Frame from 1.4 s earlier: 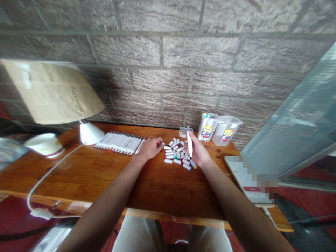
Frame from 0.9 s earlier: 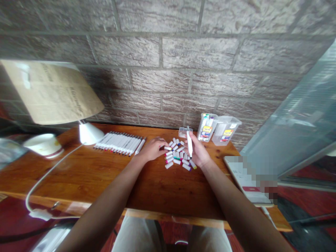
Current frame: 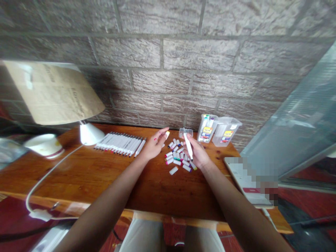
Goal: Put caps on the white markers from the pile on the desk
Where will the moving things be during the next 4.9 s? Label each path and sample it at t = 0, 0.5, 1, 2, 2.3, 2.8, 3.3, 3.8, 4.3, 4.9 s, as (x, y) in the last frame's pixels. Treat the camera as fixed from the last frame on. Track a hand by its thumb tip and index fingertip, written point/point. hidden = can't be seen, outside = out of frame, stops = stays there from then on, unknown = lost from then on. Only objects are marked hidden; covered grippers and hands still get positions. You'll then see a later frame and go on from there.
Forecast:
white marker: (188, 146) (191, 142) (198, 137) (192, 144) (196, 142) (192, 148) (189, 148) (194, 144) (194, 146) (189, 149)
white cap with yellow end: (167, 134) (163, 133) (165, 135) (166, 138) (165, 137) (164, 141) (167, 143) (161, 140) (162, 141) (164, 141)
left hand: (167, 136)/(169, 129) (163, 132)/(163, 129) (165, 133)/(163, 135) (167, 132)/(165, 143) (164, 130)/(161, 143) (166, 132)/(162, 147) (168, 133)/(162, 147) (162, 129)/(157, 146) (163, 130)/(157, 146) (165, 131)/(159, 147)
right hand: (186, 134)/(182, 138) (192, 133)/(190, 132) (185, 138)/(184, 139) (180, 144)/(178, 144) (183, 141)/(182, 141) (178, 145)/(177, 143) (177, 146)/(175, 145) (182, 142)/(180, 143) (178, 144)/(176, 143) (176, 146)/(174, 145)

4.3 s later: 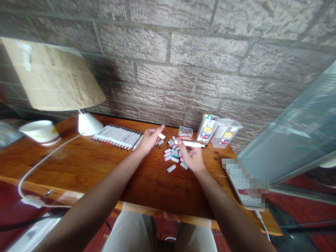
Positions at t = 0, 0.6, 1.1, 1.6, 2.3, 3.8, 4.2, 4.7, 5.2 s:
white marker: (194, 144) (188, 147) (194, 143) (196, 141) (195, 142) (197, 140) (197, 140) (202, 139) (211, 138)
white cap with yellow end: (162, 137) (164, 137) (161, 134) (162, 133) (163, 134) (174, 148) (167, 143) (166, 148) (166, 148)
left hand: (164, 126)/(157, 142) (166, 127)/(158, 142) (163, 125)/(157, 141) (164, 126)/(158, 139) (164, 125)/(159, 140) (174, 150)/(175, 148) (172, 145)/(171, 144) (169, 143)/(169, 144) (165, 142)/(163, 143)
right hand: (179, 141)/(176, 140) (176, 143)/(174, 142) (181, 139)/(180, 138) (183, 138)/(183, 137) (182, 138)/(182, 137) (189, 135)/(188, 134) (189, 135)/(187, 134) (194, 133)/(191, 133) (203, 130)/(199, 132)

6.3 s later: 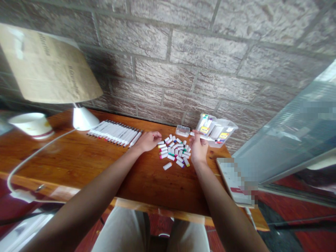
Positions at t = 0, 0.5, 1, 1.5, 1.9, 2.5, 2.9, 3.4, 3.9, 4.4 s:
white marker: (204, 137) (204, 137) (204, 137) (200, 135) (184, 140) (182, 141) (183, 141) (184, 141) (186, 139) (184, 142)
white cap with green end: hidden hidden hidden hidden hidden hidden hidden (179, 148) (177, 136) (170, 136)
left hand: (160, 139)/(162, 139) (164, 141)/(163, 141) (165, 141)/(164, 141) (164, 139)/(164, 140) (164, 138)/(164, 140) (164, 139)/(164, 141) (164, 139)/(164, 140) (165, 138)/(165, 138) (168, 138)/(168, 137) (171, 141)/(170, 136)
right hand: (195, 130)/(192, 131) (195, 130)/(192, 132) (196, 130)/(192, 131) (191, 130)/(190, 130) (182, 143)/(181, 135) (181, 142)/(181, 137) (180, 142)/(181, 138) (178, 141)/(181, 138) (179, 138)/(184, 134) (173, 141)/(178, 134)

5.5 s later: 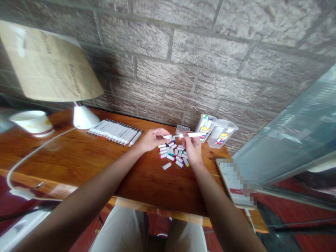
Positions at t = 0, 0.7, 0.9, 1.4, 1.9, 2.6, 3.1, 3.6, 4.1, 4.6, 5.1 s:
white marker: (193, 134) (187, 136) (187, 137) (187, 139) (187, 134) (187, 134) (187, 134) (188, 136) (187, 137) (185, 127) (187, 131)
white cap with green end: (167, 137) (167, 137) (167, 136) (168, 137) (169, 136) (170, 137) (170, 136) (171, 139) (170, 139) (181, 142) hidden
right hand: (184, 132)/(183, 133) (177, 135)/(175, 140) (177, 135)/(175, 141) (177, 135)/(176, 144) (181, 134)/(178, 137) (180, 134)/(178, 138) (179, 134)/(177, 137) (174, 140)/(174, 134) (173, 141)/(174, 135) (178, 136)/(175, 132) (189, 129)/(183, 131)

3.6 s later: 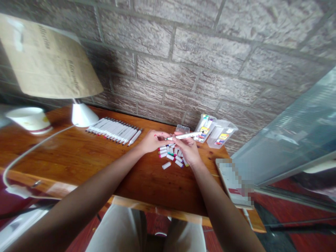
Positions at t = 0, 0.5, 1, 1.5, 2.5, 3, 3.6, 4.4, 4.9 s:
white marker: (188, 135) (187, 137) (185, 127) (187, 130) (189, 132) (190, 131) (191, 131) (185, 133) (187, 133)
white cap with green end: (171, 139) (171, 138) (181, 142) hidden hidden hidden hidden hidden hidden
left hand: (173, 143)/(174, 140) (173, 143)/(174, 139) (171, 136)/(171, 136) stops
right hand: (174, 139)/(174, 134) (173, 140)/(174, 134) (178, 135)/(176, 131) (190, 129)/(183, 131) (192, 129)/(184, 132) (193, 129)/(185, 133) (194, 128)/(187, 137) (185, 131)/(179, 138) (185, 131)/(181, 129)

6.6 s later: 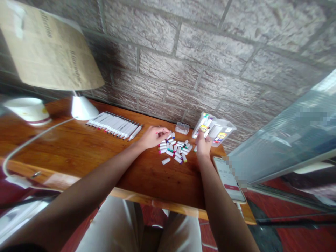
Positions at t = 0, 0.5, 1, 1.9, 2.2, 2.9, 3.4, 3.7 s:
white marker: (204, 136) (205, 138) (202, 140) (205, 134) (204, 133) (189, 134) (184, 134) (181, 135)
white cap with green end: hidden (196, 149) hidden hidden hidden (177, 136) (169, 135) (166, 136)
left hand: (170, 134)/(171, 136) (169, 134)/(170, 136) (171, 136)/(171, 138) (169, 135)/(169, 136) (169, 135)/(169, 136) (173, 140)/(173, 137) stops
right hand: (200, 129)/(201, 137) (204, 128)/(207, 138) (201, 129)/(200, 139) (198, 133)/(195, 141) (199, 131)/(195, 135) (182, 133)/(180, 134) (183, 132)/(181, 135) (178, 135)/(176, 135)

